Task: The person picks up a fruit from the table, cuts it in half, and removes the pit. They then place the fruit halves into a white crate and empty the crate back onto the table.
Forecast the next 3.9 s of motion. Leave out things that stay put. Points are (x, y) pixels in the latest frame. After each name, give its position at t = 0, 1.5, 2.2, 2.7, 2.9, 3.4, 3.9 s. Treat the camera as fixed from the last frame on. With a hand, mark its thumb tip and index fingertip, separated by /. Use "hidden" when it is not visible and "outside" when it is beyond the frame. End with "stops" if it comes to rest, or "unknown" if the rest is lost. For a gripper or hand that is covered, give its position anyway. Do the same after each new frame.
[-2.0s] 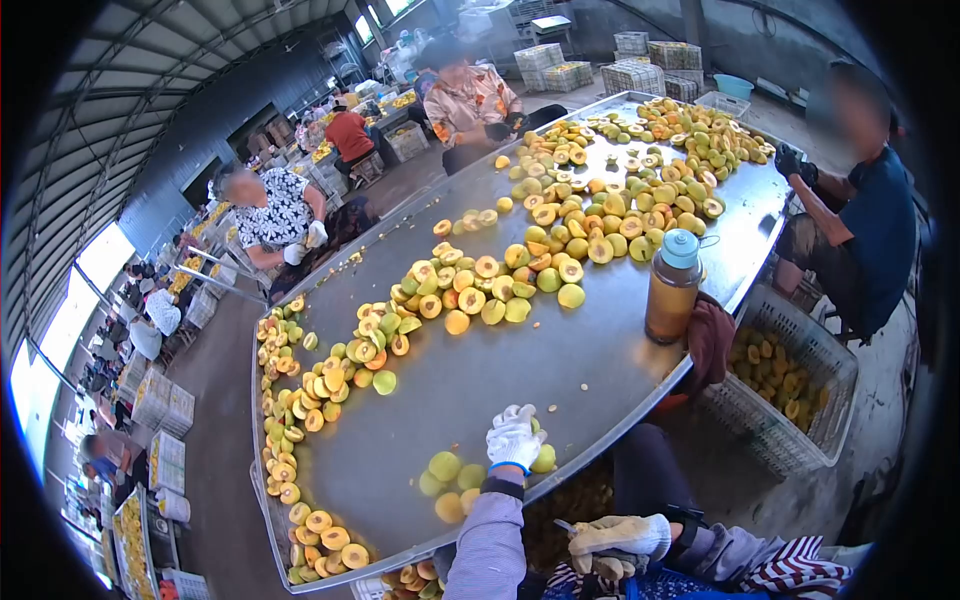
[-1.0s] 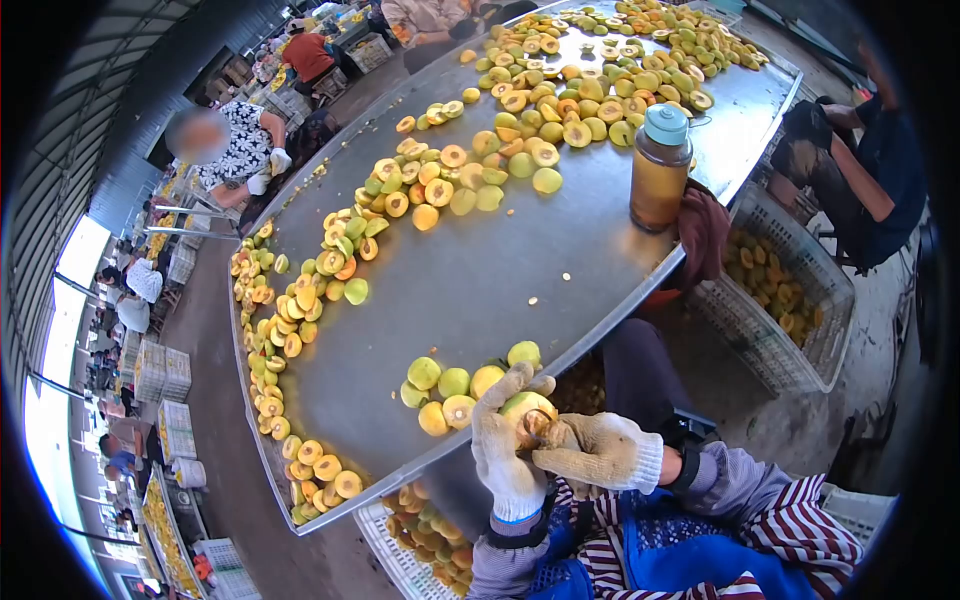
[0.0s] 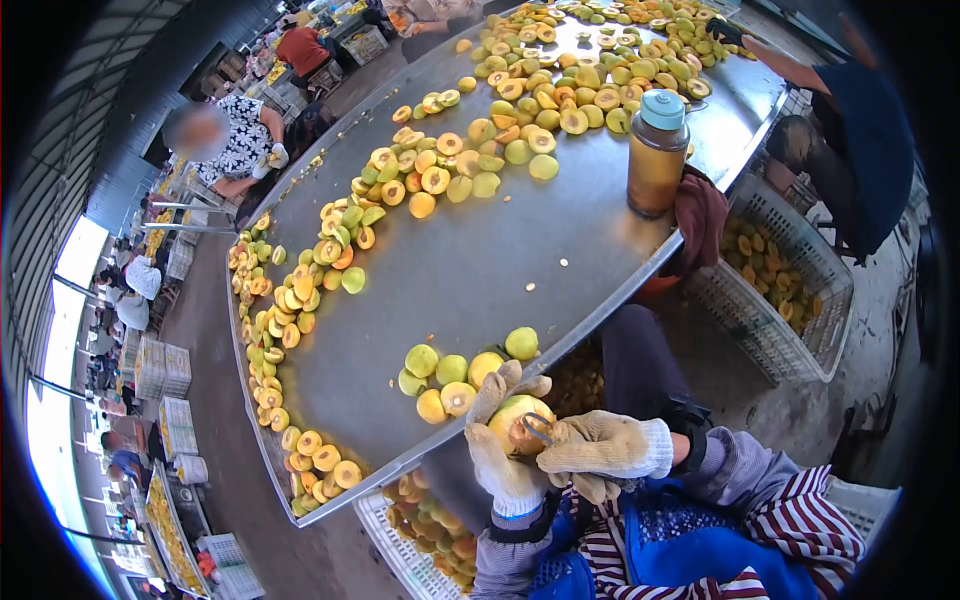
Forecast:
small metal pitting knife: (540, 433) (558, 438) (570, 457) (545, 478) (536, 466) (517, 484) (521, 469)
yellow-green peach half: (521, 423) hidden (564, 439) (537, 414) (475, 435) hidden hidden
left hand: (474, 441)/(496, 376) (547, 405)/(559, 383) (545, 451)/(572, 408) (481, 388)/(533, 362) (427, 429)/(459, 392) (459, 403)/(435, 389) (467, 391)/(445, 385)
right hand: (544, 459)/(562, 478) (571, 446)/(572, 489) (585, 460)/(580, 486) (580, 472)/(586, 514) (554, 480)/(566, 523) (522, 506)/(551, 516) (530, 490)/(534, 488)

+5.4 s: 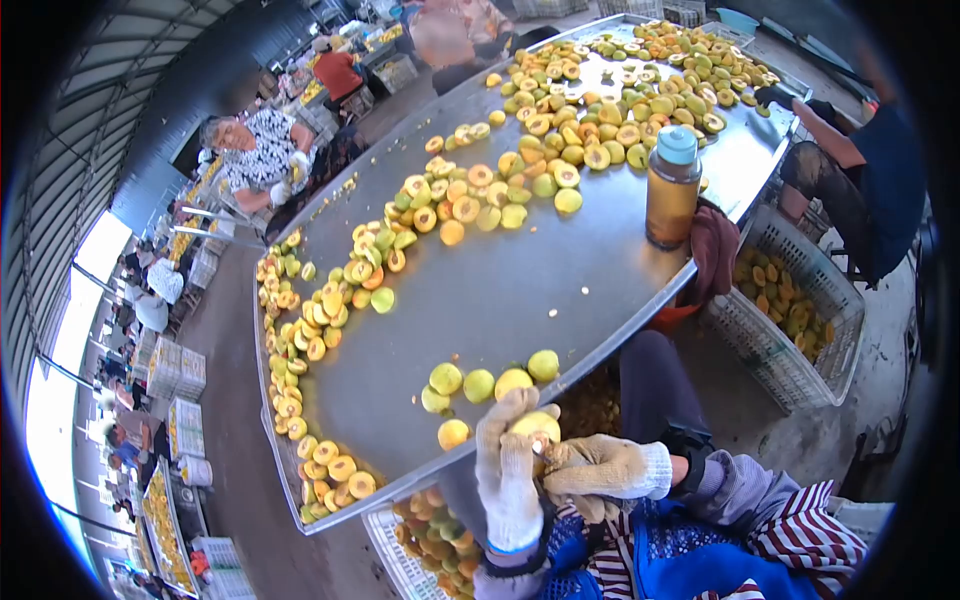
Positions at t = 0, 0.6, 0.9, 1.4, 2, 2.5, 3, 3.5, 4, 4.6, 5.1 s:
small metal pitting knife: (543, 454) (562, 452) (561, 460) (563, 487) (550, 474) (549, 440) (549, 421) (549, 433) (564, 450) (562, 447) (547, 483)
yellow peach half with pale centre: (534, 435) (565, 427) (569, 431) (562, 447) hidden hidden hidden hidden hidden hidden hidden
large yellow peach half: (513, 384) (513, 384) (513, 384) (513, 384) (513, 384) (517, 379) (522, 388) (536, 416) (552, 417) (563, 417) (471, 459)
left hand: (507, 438)/(518, 400) (545, 410)/(559, 400) (546, 409)/(573, 409) (525, 417)/(578, 413) (452, 473)/(440, 463) (535, 383)/(516, 363) (479, 366)/(518, 351) (502, 417)/(511, 383) (546, 426)/(539, 382) (515, 402)/(549, 370) (442, 446)/(453, 427)
right hand: (550, 484)/(562, 501) (571, 476)/(581, 504) (581, 472)/(581, 506) (582, 511)/(573, 534) (569, 498)/(581, 516) (563, 464)/(574, 484) (556, 454)/(561, 455) (553, 463)/(551, 465) (581, 465)/(588, 495) (589, 454)/(575, 477) (576, 510)/(596, 522)

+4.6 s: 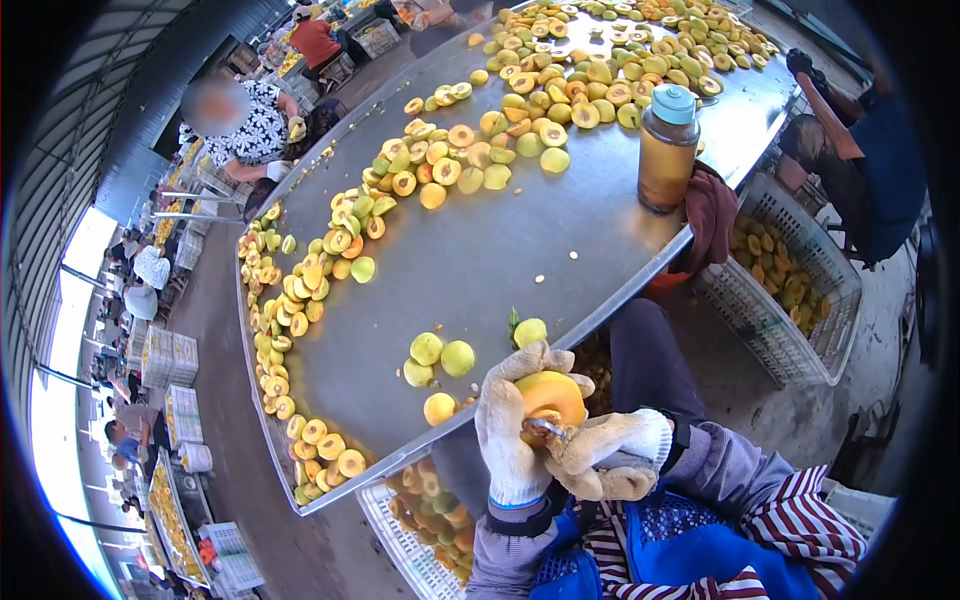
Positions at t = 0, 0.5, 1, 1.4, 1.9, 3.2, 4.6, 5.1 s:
small metal pitting knife: (549, 430) (533, 472) (516, 459) (524, 440) (522, 432) (544, 437) (530, 471) (540, 463)
large yellow peach half: (549, 405) (440, 452) hidden hidden hidden hidden hidden hidden
green peach half: (458, 357) (458, 357) (458, 357) (459, 353) (494, 407) (528, 432) (516, 452) (533, 439)
left hand: (494, 391)/(533, 350) (421, 432)/(434, 409) (469, 372)/(449, 352) (473, 359)/(453, 336) (504, 398)/(493, 373) (497, 426)/(506, 384) (492, 441)/(506, 413) (529, 434)/(534, 410)
right hand: (579, 438)/(564, 463) (564, 501)/(586, 513) (541, 489)/(557, 501) (537, 471)/(547, 481) (533, 466)/(541, 453) (538, 480)/(526, 459) (529, 500)/(540, 520) (552, 489)/(554, 514)

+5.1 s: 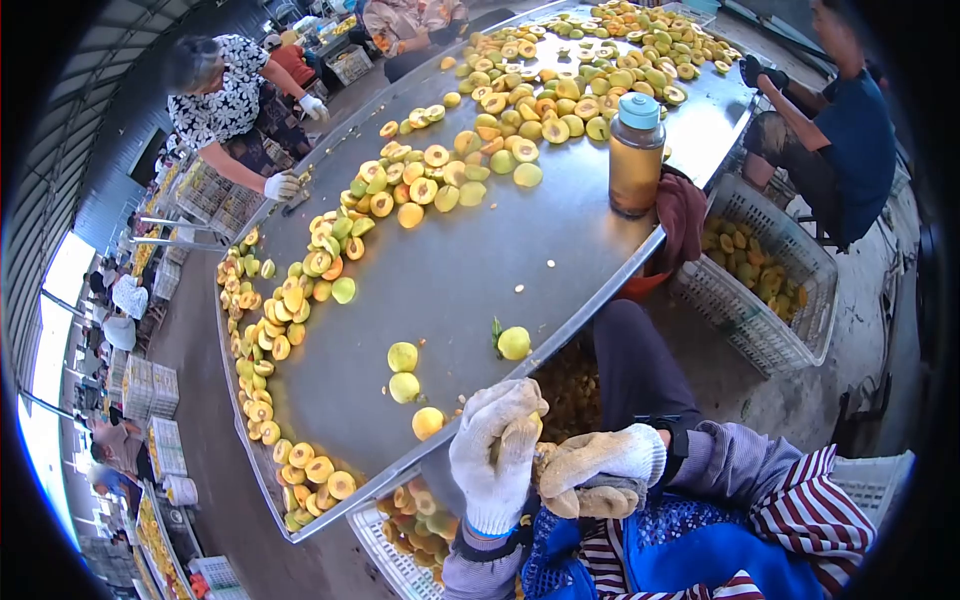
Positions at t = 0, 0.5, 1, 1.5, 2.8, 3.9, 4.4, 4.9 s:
small metal pitting knife: (540, 453) (537, 455) (531, 461) (508, 461) (512, 441) (531, 464) (548, 479) (492, 465)
green peach half: (533, 424) (542, 431) (480, 437) hidden hidden hidden hidden hidden
small yellow-green peach half: (403, 387) (403, 387) (403, 387) (404, 383) (485, 435) (530, 450) (508, 442) hidden
left hand: (529, 418)/(530, 398) (495, 429)/(537, 407) (441, 421)/(465, 398) (417, 383)/(389, 377) (432, 425)/(471, 395) (479, 440)/(529, 422) (472, 436)/(489, 420) (412, 502)/(403, 499)
right hand: (555, 477)/(561, 505) (559, 475)/(565, 497) (560, 482)/(567, 502) (523, 484)/(545, 495) (520, 473)/(523, 458) (555, 488)/(555, 510) (580, 520)/(583, 522) (507, 494)/(518, 501)

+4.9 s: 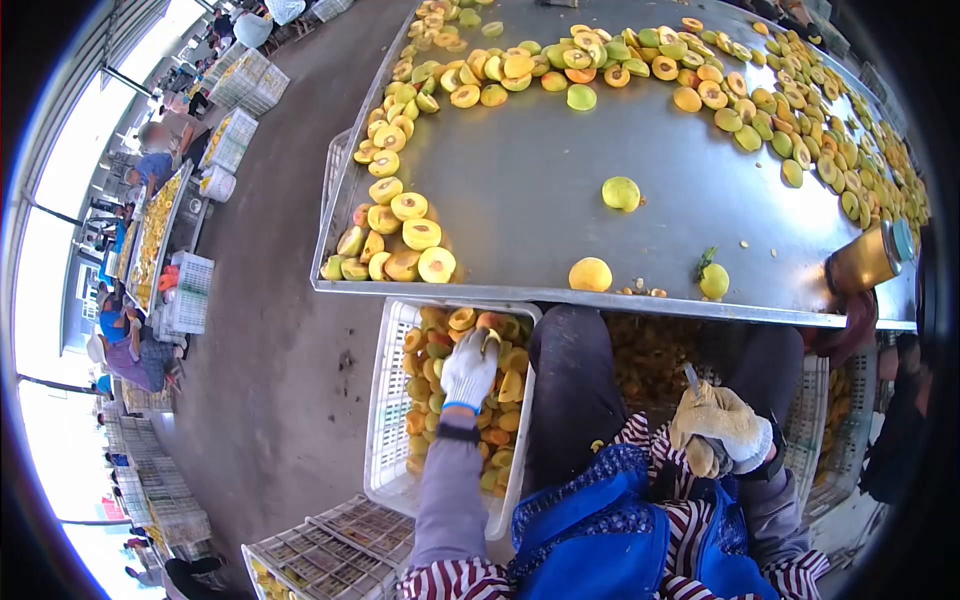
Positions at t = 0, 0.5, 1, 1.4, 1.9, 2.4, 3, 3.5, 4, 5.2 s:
small metal pitting knife: (693, 379) (674, 309) (677, 266) (677, 265) (670, 267) (674, 267) (671, 267) (674, 264) (677, 262) hidden
left hand: (494, 339)/(481, 328) (499, 355)/(484, 344) (481, 401)/(478, 398) (455, 388)/(445, 381) (462, 393)/(445, 376) (487, 460)/(482, 445) (469, 432)/(455, 421) (457, 360)/(428, 341) (480, 331)/(455, 308) unknown
right hand: (686, 421)/(680, 434) (664, 326)/(665, 348) (670, 281)/(673, 305) stops

